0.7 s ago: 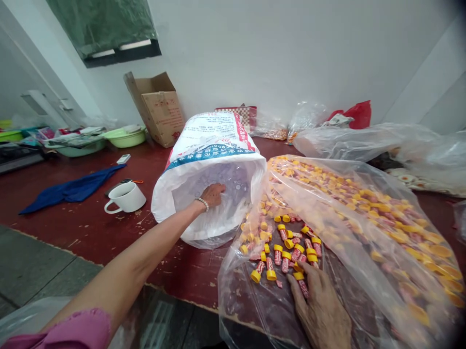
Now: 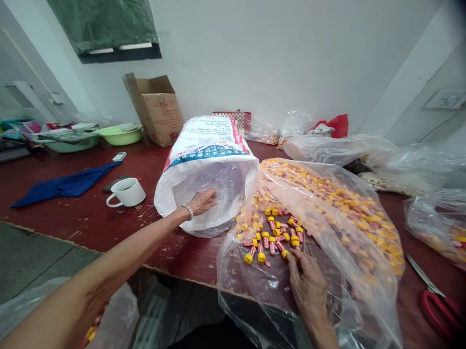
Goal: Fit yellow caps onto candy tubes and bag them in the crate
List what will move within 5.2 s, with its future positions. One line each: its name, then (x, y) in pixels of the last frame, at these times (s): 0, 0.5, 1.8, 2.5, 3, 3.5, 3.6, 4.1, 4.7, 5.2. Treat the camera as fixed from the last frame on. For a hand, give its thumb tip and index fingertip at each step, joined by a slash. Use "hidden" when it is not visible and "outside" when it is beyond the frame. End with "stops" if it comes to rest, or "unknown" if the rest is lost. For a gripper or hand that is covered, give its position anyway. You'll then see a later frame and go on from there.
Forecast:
pair of clear plastic tubes: hidden (227, 291) (234, 294) (222, 304) (198, 315) outside hidden hidden hidden hidden
yellow cap with pink candy: hidden (250, 272) hidden (222, 276) (193, 286) outside hidden hidden hidden hidden
yellow cap with pink candy: hidden hidden (242, 288) (232, 282) (207, 290) (29, 348) hidden hidden hidden hidden
left hand: (216, 204)/(218, 201) (239, 307)/(245, 290) (250, 308)/(250, 299) (236, 297)/(241, 296) (209, 307)/(215, 309) outside (60, 344)/(59, 341) (116, 247)/(120, 237) (220, 185)/(224, 171) (245, 177)/(240, 171)
right hand: (290, 257)/(291, 251) (258, 269)/(256, 267) (253, 289)/(237, 273) (262, 275)/(260, 257) (193, 340)/(202, 278) (274, 261)/(280, 251) (276, 262)/(280, 251) (281, 259)/(278, 249) (291, 261)/(283, 250) (289, 260)/(282, 250)

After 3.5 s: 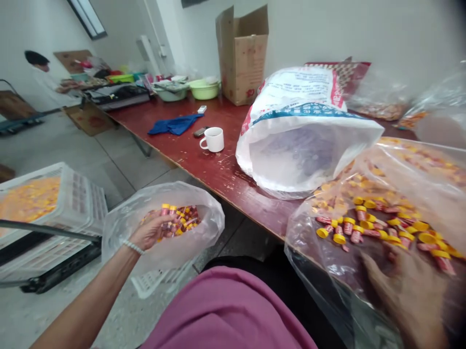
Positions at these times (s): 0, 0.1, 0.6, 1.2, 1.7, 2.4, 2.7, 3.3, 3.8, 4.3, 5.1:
left hand: (180, 215)/(177, 215) (183, 217)/(181, 215) (228, 171)/(229, 165) (301, 151)/(311, 137) (338, 149)/(331, 142) (295, 185)/(299, 174) (289, 186)/(293, 179) (298, 198)/(312, 204) (305, 215)/(311, 215) (284, 185)/(288, 178) (322, 228)/(328, 224)
right hand: (367, 247)/(374, 242) (364, 249)/(370, 243) (372, 250)/(368, 239) (387, 258)/(377, 242) (382, 255)/(373, 242) (380, 254)/(369, 240) (377, 254)/(374, 232) (381, 249)/(371, 242) (379, 247)/(372, 241) (379, 245)/(371, 240) (369, 238)/(360, 228)

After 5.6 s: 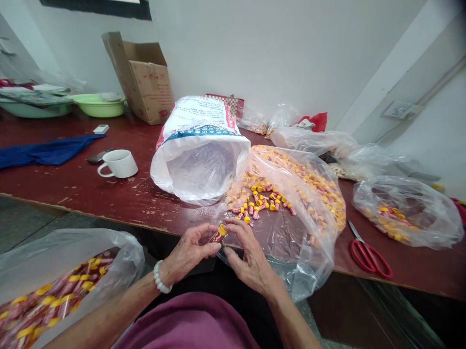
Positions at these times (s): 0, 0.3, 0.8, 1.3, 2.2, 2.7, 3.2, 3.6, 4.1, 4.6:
pair of clear plastic tubes: (213, 238) (212, 239) (216, 239) (217, 241) (35, 275) hidden hidden hidden hidden hidden
yellow cap with pink candy: (221, 232) (217, 231) (224, 234) (215, 237) (26, 272) hidden hidden hidden hidden hidden
yellow cap with pink candy: hidden hidden (234, 229) (225, 238) (49, 261) hidden hidden hidden hidden hidden
left hand: (223, 244)/(224, 235) (223, 243)/(223, 236) (228, 245)/(232, 237) (229, 249)/(228, 245) (87, 253)/(84, 257) unknown
right hand: (230, 245)/(225, 228) (247, 218)/(248, 214) (237, 231)/(228, 222) (234, 252)/(217, 233) (209, 197)/(203, 191) (196, 188)/(197, 187) (202, 204)/(199, 201) (247, 206)/(243, 198) (235, 217)/(229, 215) (227, 206)/(228, 202)

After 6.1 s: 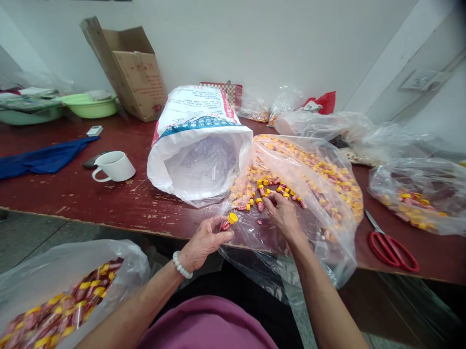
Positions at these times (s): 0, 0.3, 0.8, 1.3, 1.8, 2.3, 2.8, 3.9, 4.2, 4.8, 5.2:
pair of clear plastic tubes: (221, 227) (225, 232) (218, 235) (214, 246) (158, 259) hidden hidden hidden hidden hidden hidden
yellow cap with pink candy: (231, 220) (227, 224) (219, 230) (213, 229) (152, 244) hidden hidden hidden hidden hidden hidden
yellow cap with pink candy: hidden (230, 216) (225, 232) (198, 235) (165, 238) hidden hidden hidden hidden hidden hidden
pair of clear plastic tubes: hidden hidden hidden hidden hidden hidden hidden hidden (217, 218) (214, 235) (216, 230)
yellow cap with pink candy: hidden hidden hidden hidden hidden hidden hidden (270, 216) (245, 206) (219, 223) (222, 221)
left hand: (238, 233)/(235, 228) (246, 237)/(242, 237) (239, 240)/(234, 239) (227, 248)/(228, 241) (174, 248)/(174, 248) unknown
right hand: (263, 198)/(262, 204) (233, 216)/(231, 219) (229, 230)/(220, 229) (204, 258)/(207, 219) (219, 230)/(233, 198) (258, 204)/(255, 197) (258, 204)/(256, 202) (266, 218)/(268, 217) (242, 208)/(245, 206) (241, 217)/(238, 210) (247, 209)/(246, 208)

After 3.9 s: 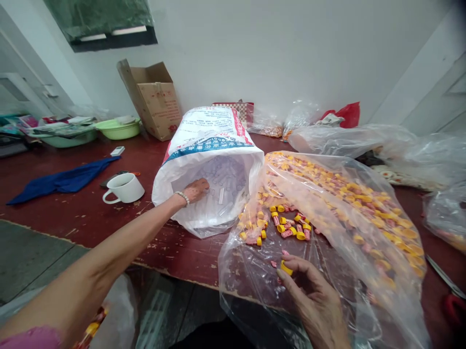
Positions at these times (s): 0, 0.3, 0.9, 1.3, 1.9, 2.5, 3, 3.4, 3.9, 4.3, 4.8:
pair of clear plastic tubes: hidden (217, 266) (211, 295) (216, 284) (216, 293) (190, 311) outside hidden hidden hidden hidden
yellow cap with pink candy: (286, 266) (252, 256) (219, 276) (223, 270) (224, 284) (186, 297) outside hidden hidden hidden hidden
yellow cap with pink candy: hidden hidden hidden hidden (229, 303) (208, 294) (99, 338) hidden hidden hidden hidden
yellow cap with pink candy: hidden hidden hidden hidden hidden hidden hidden (258, 241) (258, 241) (262, 245) (243, 244)
left hand: (205, 195)/(211, 193) (224, 279)/(230, 268) (223, 308)/(224, 294) (230, 294)/(229, 282) (230, 301)/(231, 302) (213, 327)/(215, 310) outside/(122, 337) unknown
right hand: (281, 269)/(284, 266) (248, 260)/(252, 254) (247, 268)/(245, 255) (258, 246)/(257, 245) (236, 305)/(220, 280) (216, 333)/(214, 273) outside/(138, 310) (260, 248)/(263, 239) (261, 244)/(259, 238) (267, 249)/(263, 240) (250, 250)/(248, 236)

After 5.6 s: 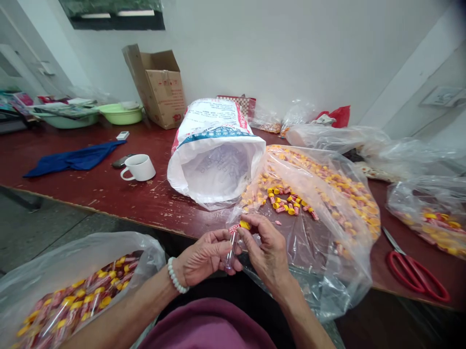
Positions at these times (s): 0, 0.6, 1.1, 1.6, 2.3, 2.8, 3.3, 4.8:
clear plastic tube: (231, 252) (205, 233) hidden hidden hidden (215, 244) (209, 248) hidden
yellow cap with pink candy: (240, 226) (209, 224) (217, 177) (226, 184) (226, 223) (219, 231) (213, 233) hidden
clear plastic tube: hidden hidden hidden hidden (233, 232) (227, 248) (222, 250) hidden
yellow cap with pink candy: hidden hidden hidden hidden (243, 223) (239, 229) (230, 234) hidden
left hand: (234, 245)/(238, 240) (216, 217)/(214, 228) (221, 183)/(222, 180) (232, 191)/(229, 191) (244, 236)/(240, 232) (238, 244)/(237, 246) (232, 245)/(229, 254) unknown
right hand: (245, 228)/(242, 217) (283, 211)/(282, 204) (284, 215)/(277, 213) (289, 213)/(286, 212) (241, 241)/(248, 217) (220, 265)/(240, 226) (220, 262)/(234, 226) (245, 213)/(246, 209)

